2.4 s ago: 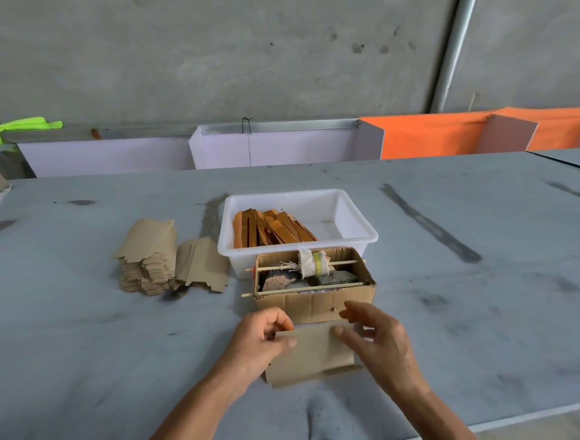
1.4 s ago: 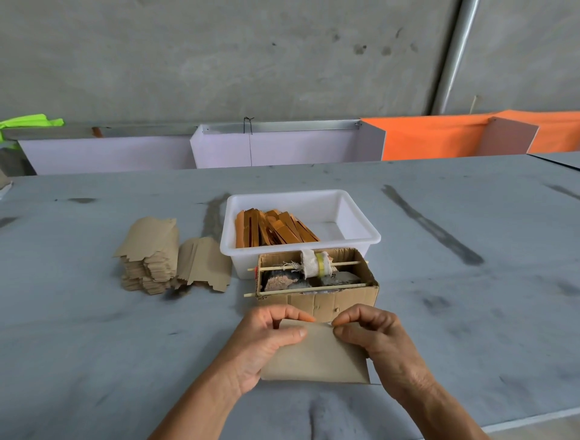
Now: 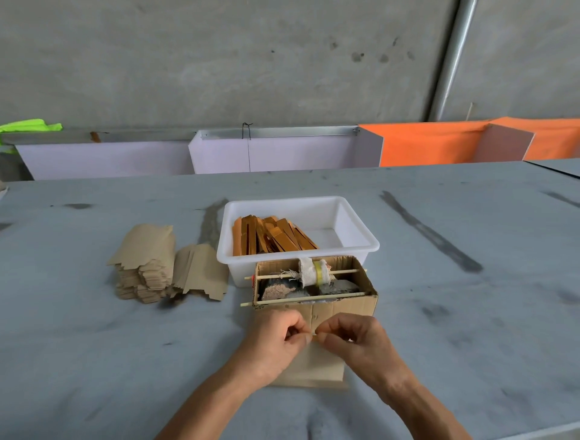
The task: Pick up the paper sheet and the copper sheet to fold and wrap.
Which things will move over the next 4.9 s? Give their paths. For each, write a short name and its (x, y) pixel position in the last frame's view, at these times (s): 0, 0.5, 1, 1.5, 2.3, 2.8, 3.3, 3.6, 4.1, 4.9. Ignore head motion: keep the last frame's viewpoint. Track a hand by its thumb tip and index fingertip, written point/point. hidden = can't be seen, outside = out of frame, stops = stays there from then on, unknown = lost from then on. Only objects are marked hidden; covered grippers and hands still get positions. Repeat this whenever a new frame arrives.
copper-foil paper sheet with brown back: (313, 365) (314, 369) (309, 366) (307, 360) (335, 294) (321, 296) (314, 287) (309, 287) stops
left hand: (310, 328)/(310, 334) (312, 336)/(312, 340) (304, 331)/(301, 339) (287, 331)/(281, 336) (275, 306)/(288, 290) (293, 299)/(296, 303) (296, 297)/(300, 298) (294, 297)/(294, 298) (297, 308)/(296, 301) (316, 304)/(291, 282)
right hand: (316, 334)/(314, 341) (319, 342)/(323, 351) (323, 338)/(322, 347) (327, 334)/(328, 339) (358, 306)/(348, 305) (350, 305)/(344, 316) (343, 293)/(342, 302) (336, 303)/(335, 306) (334, 299)/(339, 296) (311, 300)/(317, 294)

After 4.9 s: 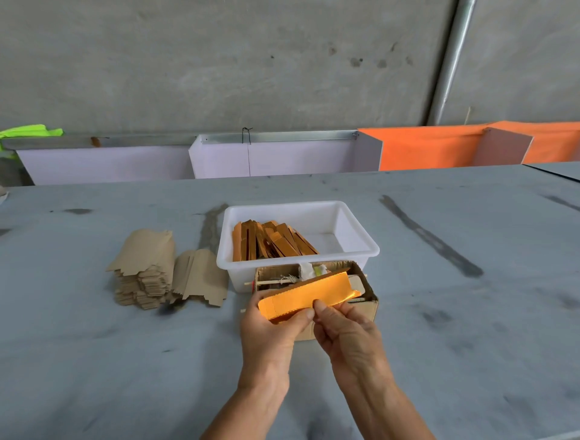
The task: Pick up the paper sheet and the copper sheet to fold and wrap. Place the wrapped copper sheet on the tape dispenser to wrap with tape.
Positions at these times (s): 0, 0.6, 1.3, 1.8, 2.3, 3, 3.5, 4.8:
copper-foil paper sheet with brown back: (306, 296) (308, 297) (313, 296) (325, 302) (327, 312) (309, 315) (323, 321) (288, 324)
left hand: (315, 311)/(290, 288) (313, 309)/(289, 288) (275, 297)/(288, 297) (276, 295)/(296, 302) (313, 332)/(306, 318) (313, 329)/(313, 327) (311, 352)/(313, 317) (285, 332)/(278, 325)
right hand: (310, 307)/(316, 301) (317, 303)/(324, 315) (336, 305)/(332, 303) (356, 307)/(347, 307) (340, 315)/(326, 310) (311, 332)/(308, 335) (320, 328)/(326, 326) (322, 287)/(329, 289)

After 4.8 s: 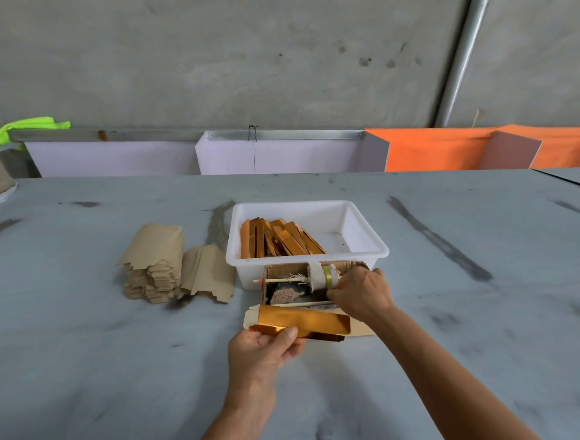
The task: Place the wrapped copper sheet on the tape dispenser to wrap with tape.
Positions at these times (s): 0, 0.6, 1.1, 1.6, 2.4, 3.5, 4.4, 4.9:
left hand: (296, 330)/(289, 322) (301, 337)/(292, 326) (308, 325)/(300, 318) (310, 328)/(304, 320) (306, 326)/(301, 320) (291, 329)/(287, 321) (300, 325)/(298, 315) (299, 324)/(295, 313)
right hand: (332, 286)/(339, 288) (332, 291)/(342, 281) (334, 290)/(340, 276) (336, 295)/(346, 279) (338, 306)/(354, 295) (346, 323)/(353, 322) (306, 333)/(310, 327) (304, 336)/(306, 324)

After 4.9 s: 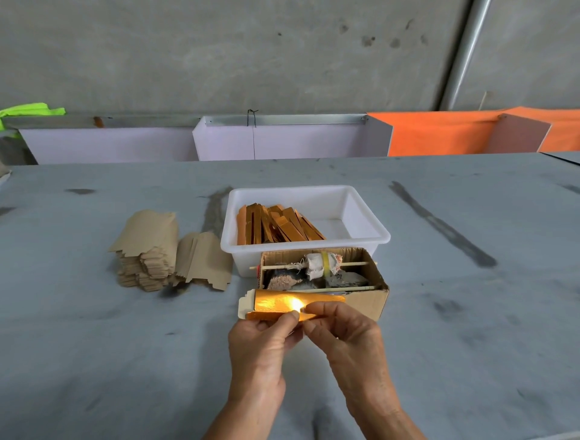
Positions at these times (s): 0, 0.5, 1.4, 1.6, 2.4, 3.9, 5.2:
copper-foil paper sheet with brown back: (293, 305) (294, 306) (285, 319) (283, 327) (294, 315) (316, 330) (315, 310)
left hand: (295, 312)/(290, 301) (296, 315)/(292, 303) (300, 319)/(291, 310) (303, 326)/(287, 319) (303, 309)/(290, 307) (321, 324)/(311, 329) (283, 311)/(286, 310)
right hand: (300, 324)/(301, 313) (298, 326)/(299, 312) (298, 338)/(294, 319) (296, 348)/(293, 328) (297, 341)/(336, 309) (314, 332)/(315, 328) (344, 296)/(331, 300)

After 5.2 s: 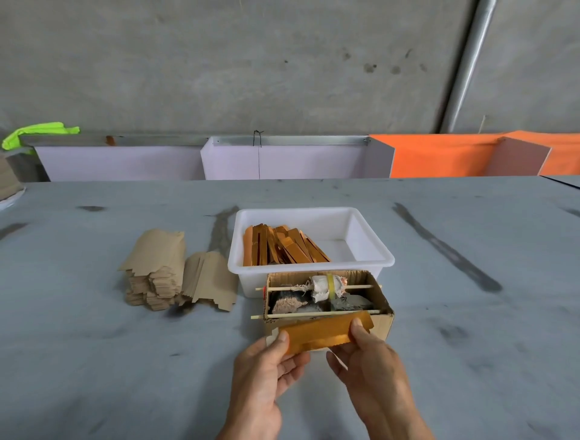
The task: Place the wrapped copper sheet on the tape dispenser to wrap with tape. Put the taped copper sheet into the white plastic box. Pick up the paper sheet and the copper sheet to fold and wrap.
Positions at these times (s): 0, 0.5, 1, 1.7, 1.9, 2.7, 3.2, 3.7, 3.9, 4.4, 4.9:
copper-foil paper sheet with brown back: (320, 332) (304, 264) (293, 225) (282, 240) stops
copper-foil paper sheet with brown back: (210, 279) (210, 279) (210, 279) (210, 279) (216, 262) (197, 266) (267, 298) (313, 366) (321, 381) stops
left hand: (287, 332)/(290, 331) (284, 285)/(285, 285) (281, 232)/(281, 247) (193, 256)/(203, 240) (181, 268)/(194, 248) (170, 264)/(164, 253) (232, 275)/(229, 271) (282, 366)/(281, 369) (290, 405)/(288, 405) (297, 413)/(291, 409) (298, 382)/(281, 395)
right hand: (348, 319)/(335, 322) (300, 285)/(298, 287) (300, 239)/(296, 239) (219, 265)/(214, 273) (208, 291)/(210, 278) (207, 260)/(209, 268) (284, 282)/(285, 288) (343, 365)/(347, 375) (348, 406)/(352, 412) (343, 402)/(355, 418) (346, 396)/(362, 407)

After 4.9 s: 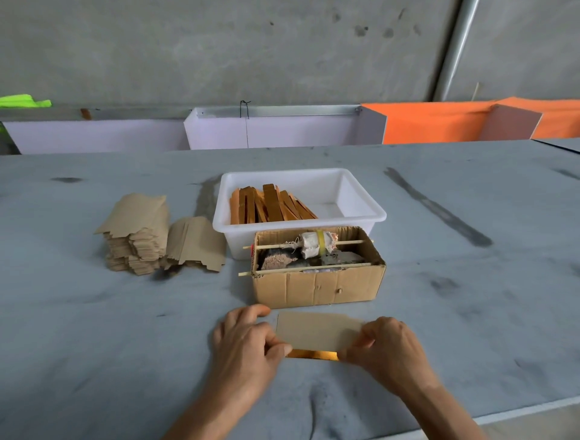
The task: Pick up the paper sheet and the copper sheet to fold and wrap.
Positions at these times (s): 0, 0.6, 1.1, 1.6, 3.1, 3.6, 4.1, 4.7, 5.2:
copper-foil paper sheet with brown back: (316, 336) (322, 337) (322, 331) (323, 355) (310, 362) (305, 370) (304, 372) (313, 373) (312, 362)
left hand: (290, 337)/(273, 350) (297, 355)/(302, 370) (294, 366)/(311, 372) (272, 379)/(295, 378) (307, 337)/(304, 333) (312, 328)/(303, 328) (305, 334)/(307, 319) (303, 335)/(311, 320) (293, 327)/(295, 328)
right hand: (339, 348)/(355, 356) (344, 348)/(347, 353) (328, 391)/(326, 380) (335, 329)/(343, 307) (330, 335)/(330, 333) (328, 331)/(317, 338) (316, 329)/(315, 336) (332, 342)/(325, 344) (333, 334)/(328, 338)

